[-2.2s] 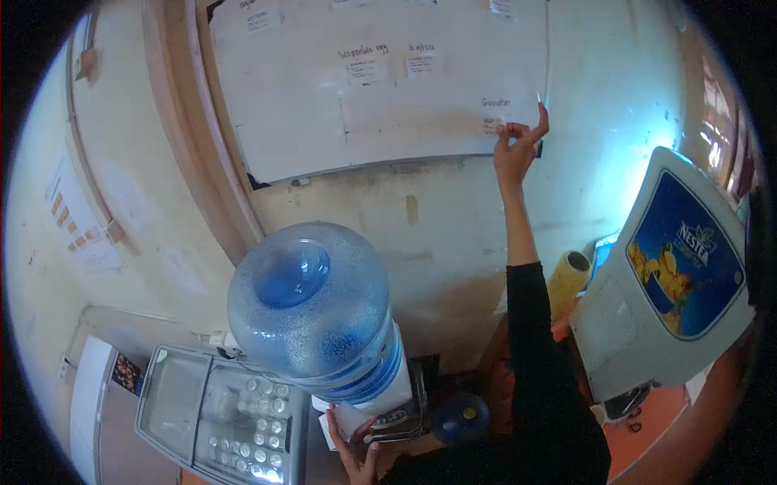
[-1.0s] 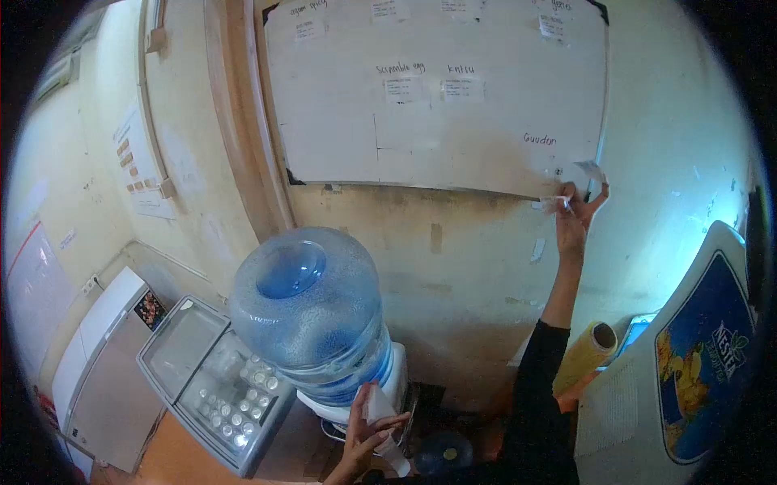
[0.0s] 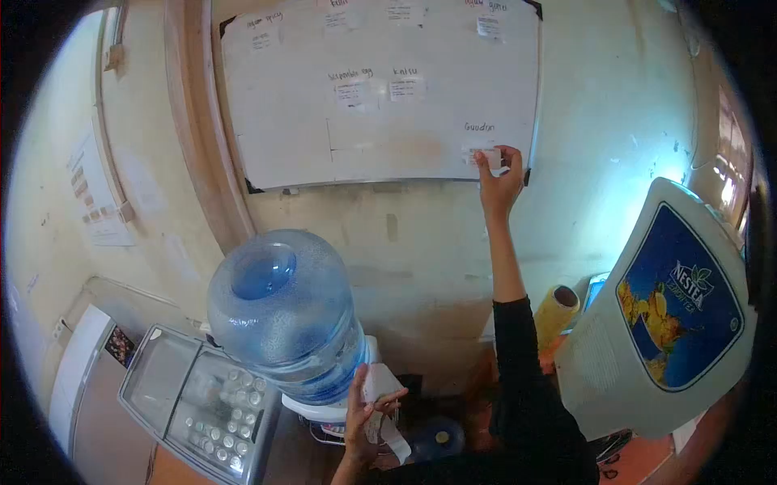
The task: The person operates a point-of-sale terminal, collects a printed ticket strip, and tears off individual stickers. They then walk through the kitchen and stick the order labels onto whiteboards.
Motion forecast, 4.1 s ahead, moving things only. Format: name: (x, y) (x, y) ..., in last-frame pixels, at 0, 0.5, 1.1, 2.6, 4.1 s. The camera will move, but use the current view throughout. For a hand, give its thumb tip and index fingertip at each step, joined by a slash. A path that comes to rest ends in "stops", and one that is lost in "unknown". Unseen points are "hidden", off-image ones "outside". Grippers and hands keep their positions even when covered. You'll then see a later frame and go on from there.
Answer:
long white ticket strip: (382, 388) (372, 391) (366, 401) (376, 414) (389, 390)
small white printed label: hidden hidden hidden (452, 38) (410, 90)
left hand: (369, 406)/(359, 367) (367, 411)/(354, 367) (343, 392)/(335, 362) (362, 413)/(357, 395) (375, 402)/(371, 367)
right hand: (477, 152)/(496, 151) (457, 198)/(509, 170) (384, 397)/(374, 377) (425, 93)/(456, 53) (405, 89)/(421, 82)

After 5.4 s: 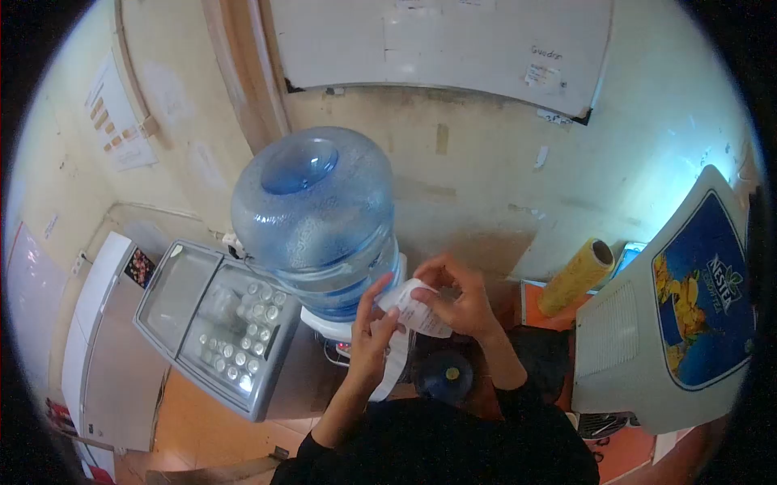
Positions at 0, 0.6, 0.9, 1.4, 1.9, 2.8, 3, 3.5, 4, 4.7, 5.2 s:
long white ticket strip: (415, 309) (395, 320) (407, 314) (411, 325) (387, 299) (385, 304) (376, 304) (387, 306) (389, 299) (406, 324) (400, 332)
small white printed label: outside outside outside outside (428, 2) hidden hidden hidden hidden hidden hidden
left hand: (398, 312)/(386, 280) (382, 306)/(384, 289) (372, 306)/(376, 290) (405, 340)/(398, 315) (348, 301)/(381, 281) (356, 312)/(386, 289) (349, 313)/(376, 291) (363, 319)/(387, 296) (330, 308)/(365, 272) (396, 312)/(392, 294) (380, 308)/(381, 293)
right hand: (416, 291)/(420, 276) (412, 309)/(405, 298) (440, 268)/(444, 224) outside outside outside outside outside (424, 314)/(421, 275) (413, 308)/(409, 295) (416, 316)/(404, 303)

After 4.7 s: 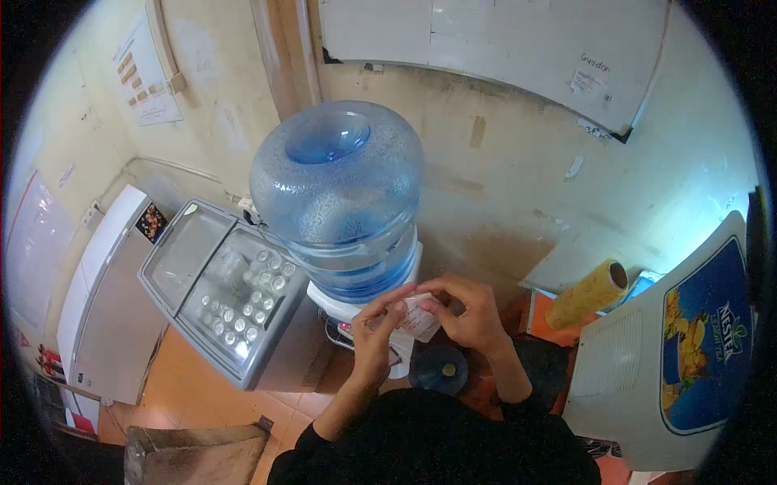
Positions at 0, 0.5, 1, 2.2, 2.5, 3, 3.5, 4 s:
long white ticket strip: (416, 319) (408, 325) (407, 319) (419, 328) (430, 304) (457, 233) (430, 286) (432, 285)
small white printed label: outside outside outside outside outside (427, 292) hidden hidden
small white printed label: hidden hidden hidden hidden hidden (403, 223) outside outside
left hand: (408, 305)/(406, 285) (392, 297)/(394, 282) (384, 300)/(388, 283) (400, 313)/(414, 302) (401, 290)/(430, 286) (410, 244)/(442, 230) (408, 293)/(424, 270) (413, 302)/(424, 265)
right hand: (426, 303)/(424, 289) (427, 311)/(418, 296) (419, 312)/(407, 298) unknown

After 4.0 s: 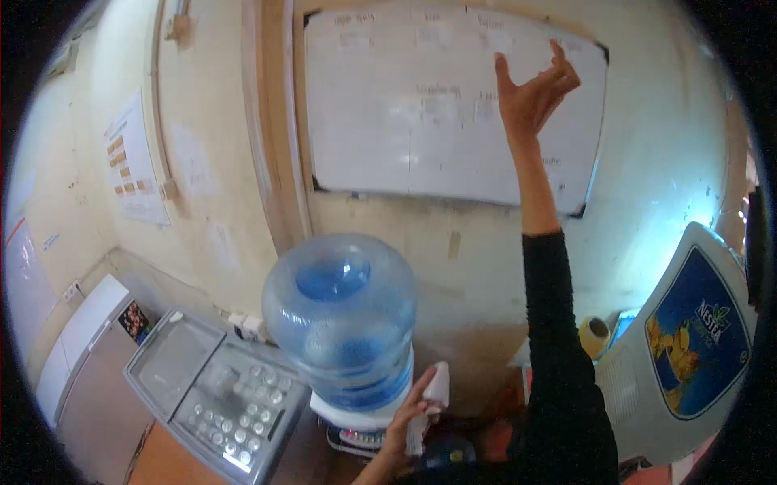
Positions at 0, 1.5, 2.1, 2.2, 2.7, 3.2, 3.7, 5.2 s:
long white ticket strip: (437, 386) (429, 416) (446, 410) (451, 409) (461, 397) (484, 333) (467, 365) (438, 380)
small white printed label: (565, 67) (565, 67) (565, 67) (565, 67) (583, 87) (453, 393) hidden hidden
small white printed label: hidden hidden hidden (620, 48) (608, 55) (441, 342) (579, 79) hidden
left hand: (425, 402)/(426, 371) (409, 394)/(404, 382) (437, 401)/(444, 384) (445, 404)/(446, 384) (438, 397)/(448, 378) (438, 353)/(464, 335) (436, 374)/(450, 354) (420, 387)/(415, 352)
right hand: (506, 55)/(543, 50) (431, 400)/(429, 391) (588, 97)/(634, 82) (580, 74)/(622, 56) (593, 78)/(615, 69) (457, 407)/(463, 355) (569, 74)/(584, 71) (456, 386)/(454, 367)

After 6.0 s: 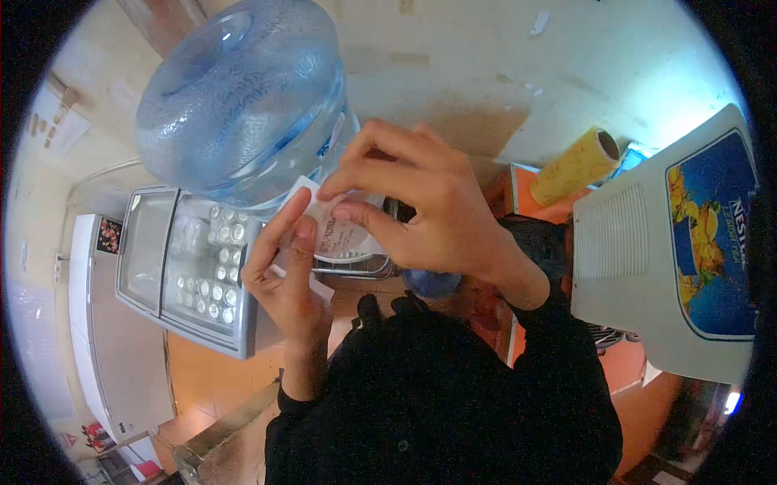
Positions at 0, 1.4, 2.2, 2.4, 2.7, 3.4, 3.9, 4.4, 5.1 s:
long white ticket strip: (334, 230) (303, 244) (210, 227) (250, 238) (236, 250) (213, 258) (202, 300) (234, 330) (201, 342)
small white printed label: hidden hidden (232, 308) (260, 313) (254, 315) (237, 323) (223, 359) hidden hidden
small white printed label: hidden hidden (190, 354) (78, 119) hidden hidden hidden hidden hidden
left hand: (309, 224)/(300, 197) (279, 250)/(284, 217) (163, 289)/(197, 211) (178, 282)/(236, 216) (190, 290)/(227, 228) (181, 299)/(210, 233) (169, 341)/(180, 261) (201, 328)/(186, 298) (175, 355)/(151, 311)

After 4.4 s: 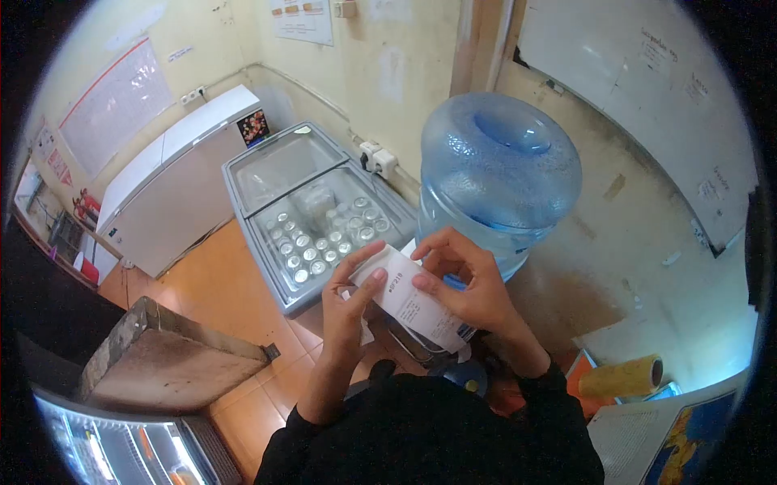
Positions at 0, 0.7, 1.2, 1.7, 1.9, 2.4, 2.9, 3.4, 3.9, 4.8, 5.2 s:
long white ticket strip: (410, 298) (372, 283) (376, 280) (383, 275) (360, 283) (270, 357) (163, 467) outside hidden hidden hidden
left hand: (384, 275)/(379, 248) (357, 271)/(359, 229) (348, 266)/(348, 222) (349, 261)/(354, 219) (304, 259)/(317, 217) (209, 353)/(213, 311) outside/(121, 457) unknown
right hand: (417, 280)/(417, 257) (394, 314)/(412, 281) (404, 286)/(420, 265) (407, 269)/(400, 249) (408, 296)/(392, 283) (334, 366)/(321, 351) (199, 453)/(191, 447) outside unknown

